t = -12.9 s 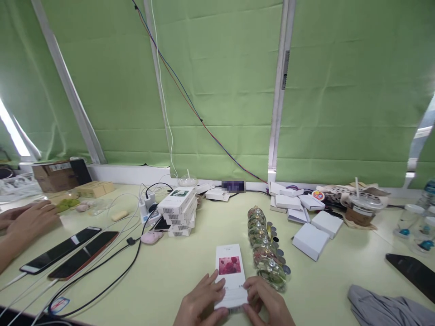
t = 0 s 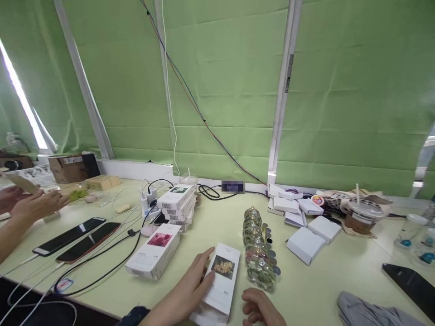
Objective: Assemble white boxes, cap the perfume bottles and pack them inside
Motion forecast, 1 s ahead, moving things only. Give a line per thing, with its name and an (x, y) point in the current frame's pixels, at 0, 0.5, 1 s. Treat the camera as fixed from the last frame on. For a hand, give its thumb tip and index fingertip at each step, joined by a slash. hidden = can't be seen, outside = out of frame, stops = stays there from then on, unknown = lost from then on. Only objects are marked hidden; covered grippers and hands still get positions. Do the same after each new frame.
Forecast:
left hand: (212, 270)/(215, 247) outside/(213, 273) (207, 317)/(214, 276)

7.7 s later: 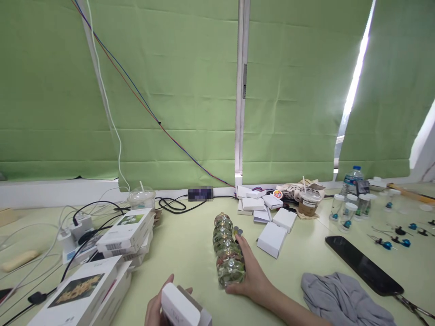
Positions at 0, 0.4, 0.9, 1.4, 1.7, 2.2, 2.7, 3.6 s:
small white box with dark green picture: (184, 308) (196, 309) (209, 308) (223, 307) (232, 307) (232, 308) (229, 307) (233, 315)
bunch of glass perfume bottles: (228, 251) (224, 240) (222, 231) stops
plain white cardboard insert: (272, 240) (272, 240) (272, 240) (269, 237) (270, 237) (273, 238) (273, 236) (245, 240)
left hand: (201, 296)/(189, 265) (190, 272)/(193, 281) unknown
right hand: (229, 294)/(237, 236) (224, 276)/(233, 227) (224, 262)/(231, 222) (264, 240)/(264, 226) (260, 247)/(258, 234) (264, 245)/(263, 234) (276, 242)/(274, 228) (243, 271)/(249, 216)

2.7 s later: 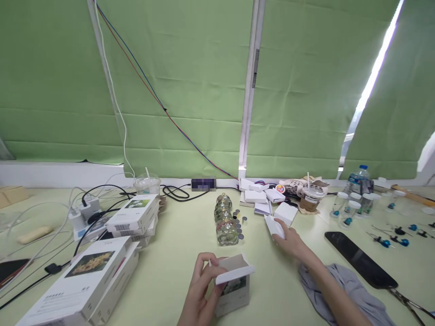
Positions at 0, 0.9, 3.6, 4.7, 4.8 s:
plain white cardboard insert: (275, 227) (252, 227) (240, 267) hidden hidden
left hand: (222, 277)/(229, 281) (225, 286)/(233, 295) unknown
right hand: (276, 233)/(275, 220) (249, 256)/(254, 207) (231, 278)/(256, 236) (240, 293)/(241, 242) (237, 300)/(245, 238)

